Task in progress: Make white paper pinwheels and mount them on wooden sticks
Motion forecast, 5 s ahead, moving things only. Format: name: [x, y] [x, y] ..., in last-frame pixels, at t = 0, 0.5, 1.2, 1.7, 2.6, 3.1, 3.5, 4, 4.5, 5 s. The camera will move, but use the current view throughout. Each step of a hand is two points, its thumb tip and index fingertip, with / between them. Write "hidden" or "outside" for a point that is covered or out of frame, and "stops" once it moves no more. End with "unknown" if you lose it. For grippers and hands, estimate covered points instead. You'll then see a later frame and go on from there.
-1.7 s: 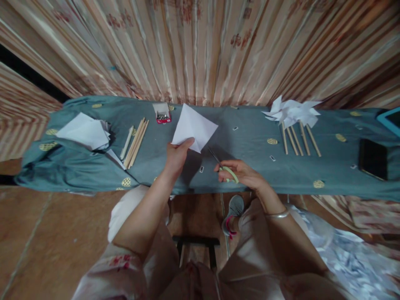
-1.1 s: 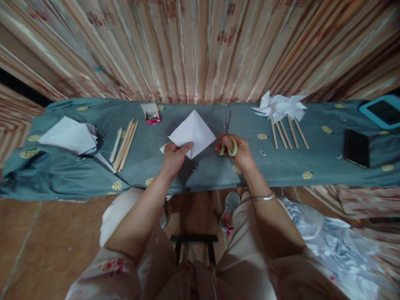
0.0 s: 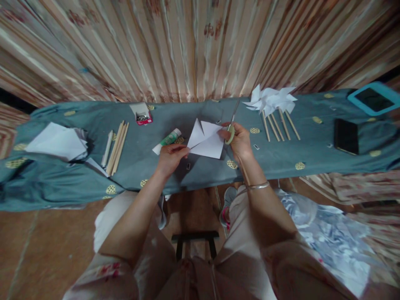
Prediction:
white paper square: [206, 138] [202, 134] [177, 131] [176, 130] [177, 131] [176, 130] [179, 132] [179, 132] stops
scissors with pale green handles: [231, 126] [229, 127] [205, 153] [198, 162] stops
left hand: [190, 148]/[189, 151] [197, 144]/[196, 147] [172, 129]/[175, 132] [170, 129]/[174, 133] [171, 132]/[173, 134] [171, 132]/[172, 133] [172, 132]/[174, 136] [173, 131]/[175, 136] [175, 132]/[177, 139] [176, 133]/[177, 140]
right hand: [217, 129]/[222, 127] [215, 129]/[220, 128] [201, 152]/[198, 156] [193, 170]/[193, 169] [192, 169]/[193, 169] stops

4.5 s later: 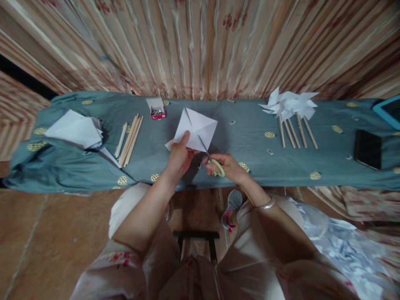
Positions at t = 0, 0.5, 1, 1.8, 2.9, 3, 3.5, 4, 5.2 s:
white paper square: [196, 130] [196, 131] [196, 131] [196, 131] [189, 129] [191, 129] [206, 142] [209, 142] [197, 131]
scissors with pale green handles: [211, 159] [211, 159] [211, 159] [210, 158] [223, 161] [228, 157] [239, 139] [233, 141] [222, 147]
left hand: [190, 129]/[191, 135] [191, 130]/[192, 137] [191, 129]/[192, 136] [191, 129]/[192, 137] [185, 128]/[184, 127] [186, 129]/[186, 127] [203, 138]/[200, 137] [198, 128]/[204, 134] [203, 141]/[198, 145]
right hand: [204, 167]/[204, 166] [203, 166]/[204, 166] [203, 166]/[204, 166] [201, 167]/[203, 166] [219, 168]/[218, 169] [222, 163]/[220, 165] [225, 144]/[227, 141] [218, 147]/[224, 142] [212, 148]/[213, 150]

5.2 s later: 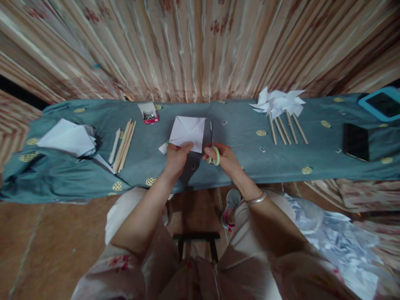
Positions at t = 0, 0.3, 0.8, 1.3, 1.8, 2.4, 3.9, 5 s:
scissors with pale green handles: [213, 148] [214, 160] [209, 162] stops
right hand: [203, 150]/[205, 151] [209, 166]/[208, 170] [204, 166]/[205, 173] [203, 166]/[204, 171] [203, 166]/[204, 171] [201, 166]/[204, 170] stops

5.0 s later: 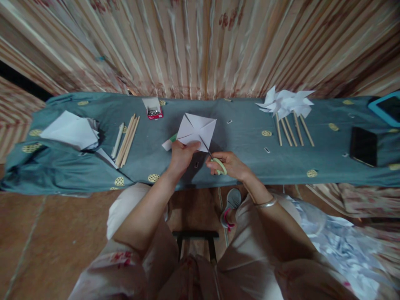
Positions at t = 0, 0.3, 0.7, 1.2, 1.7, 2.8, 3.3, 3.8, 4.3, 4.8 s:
white paper square: [197, 132] [196, 132] [198, 132] [196, 133] [196, 133] [218, 147] [215, 151] stops
scissors with pale green handles: [212, 158] [213, 159] [212, 158] [211, 158] [212, 159] [249, 152] [249, 148] [250, 147] [252, 148] [248, 149]
left hand: [201, 143]/[197, 145] [201, 143]/[197, 145] [202, 143]/[198, 145] [201, 143]/[197, 144] [201, 143]/[198, 143] [210, 155]/[208, 144] [203, 154]/[199, 133] [209, 157]/[214, 151] stops
right hand: [204, 167]/[208, 167] [204, 166]/[208, 167] [204, 166]/[208, 166] [204, 166]/[208, 166] [204, 167]/[208, 166] [239, 155]/[244, 146] [241, 153]/[246, 148] [243, 153]/[245, 147] [244, 152]/[245, 144] [248, 149]/[244, 146]

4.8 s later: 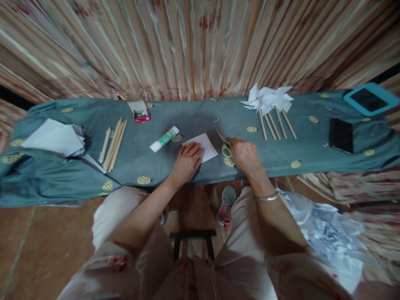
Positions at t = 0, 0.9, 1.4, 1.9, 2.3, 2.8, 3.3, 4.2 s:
green and white glue stick: [165, 139] [165, 139] [165, 139] [165, 140] [170, 135] [199, 147] [210, 137] [219, 138]
white glue stick cap: [155, 147] [155, 147] [155, 147] [157, 147] [160, 147] [186, 160] [176, 156] [161, 151]
left hand: [199, 158]/[204, 151] [200, 159]/[204, 151] [195, 154]/[199, 144] [164, 147]/[162, 138] [170, 141]/[170, 141] [193, 150]/[193, 159] [175, 152]/[180, 146] [202, 169]/[204, 156]
right hand: [234, 146]/[231, 143] [224, 157]/[216, 157] [217, 147]/[208, 143] [210, 145]/[203, 142] [204, 145]/[199, 141] [195, 150]/[190, 148] [209, 136]/[207, 135] [206, 143]/[211, 140]

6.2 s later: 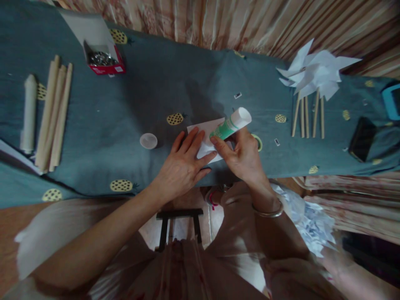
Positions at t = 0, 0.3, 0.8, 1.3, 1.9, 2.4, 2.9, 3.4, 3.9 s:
right hand: [211, 137]/[219, 134] [211, 140]/[220, 139] [214, 144]/[223, 141] [218, 142]/[225, 138] [218, 138]/[226, 135] [214, 137]/[223, 134] [210, 141]/[219, 140] [212, 144]/[221, 143] [217, 142]/[226, 140]

